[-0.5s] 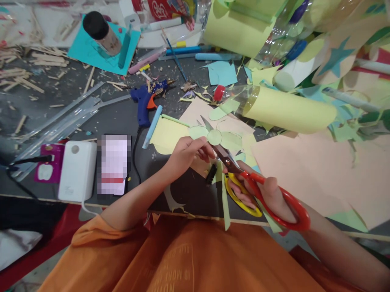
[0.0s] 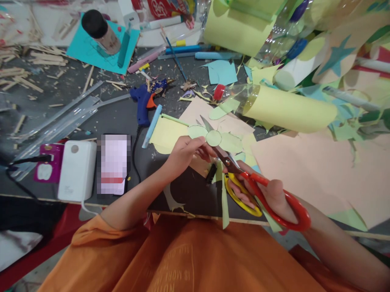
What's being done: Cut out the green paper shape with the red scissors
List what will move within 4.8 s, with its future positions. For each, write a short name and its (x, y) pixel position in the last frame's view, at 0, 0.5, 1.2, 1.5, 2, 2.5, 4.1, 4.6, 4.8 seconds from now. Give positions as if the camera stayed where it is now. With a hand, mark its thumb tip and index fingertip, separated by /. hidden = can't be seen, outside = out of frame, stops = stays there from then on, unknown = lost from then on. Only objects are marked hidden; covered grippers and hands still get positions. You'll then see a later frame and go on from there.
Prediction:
red and yellow scissors: (239, 172) (241, 172) (246, 173) (247, 173) (247, 174) (246, 175) (258, 176) (267, 165) (270, 161)
green three-circle paper shape: (213, 138) (214, 139) (212, 143) (211, 145) (207, 149) (211, 155) (200, 155) stops
long green paper offcut strip: (224, 188) (228, 186) (232, 190) (233, 191) (233, 191) (232, 193) (233, 187) stops
left hand: (210, 138)/(210, 158) (210, 138)/(213, 157) (208, 137)/(211, 154) (206, 137)/(205, 152) (206, 134)/(201, 148) (210, 140)/(202, 156) (212, 141)/(211, 157) (215, 143)/(213, 159) (215, 145)/(213, 161)
right hand: (278, 182)/(222, 173) (270, 181)/(228, 178) (273, 183)/(230, 178) (269, 185)/(232, 179) unknown

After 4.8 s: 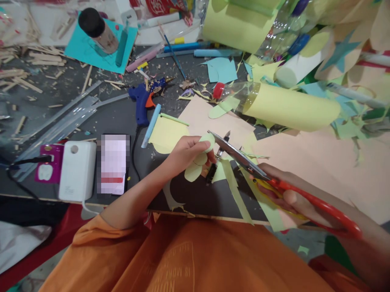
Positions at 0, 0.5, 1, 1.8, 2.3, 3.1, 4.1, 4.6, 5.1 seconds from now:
red and yellow scissors: (270, 161) (276, 153) (283, 145) stops
green three-circle paper shape: (200, 157) (198, 139) (193, 134) (189, 125) (179, 113) (170, 117) (167, 129) (182, 124) (183, 120)
plastic bottle wrapped in yellow paper: (280, 105) (280, 105) (280, 105) (280, 97) (266, 136) (259, 138) (261, 130) (307, 86) (287, 86)
left hand: (215, 145)/(213, 160) (195, 121)/(208, 119) (184, 121)/(200, 119) (190, 126)/(183, 123) (173, 112)/(182, 124) (160, 115)/(178, 117) (179, 116)/(180, 112) (183, 119)/(191, 111) (185, 121)/(187, 130)

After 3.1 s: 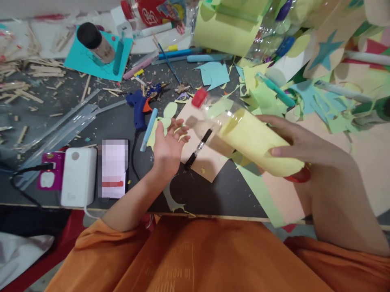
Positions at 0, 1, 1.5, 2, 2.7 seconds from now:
green three-circle paper shape: (166, 120) (164, 132) (178, 127) (178, 123) (216, 137)
plastic bottle wrapped in yellow paper: (251, 136) (253, 129) (292, 85) (273, 86) (250, 87)
left hand: (157, 119)/(174, 120) (174, 119)/(175, 115) (179, 122)/(186, 114) (181, 124)/(183, 132) (208, 149)/(197, 152)
right hand: (257, 147)/(244, 121) (271, 116)/(251, 128) (301, 81)/(269, 82) unknown

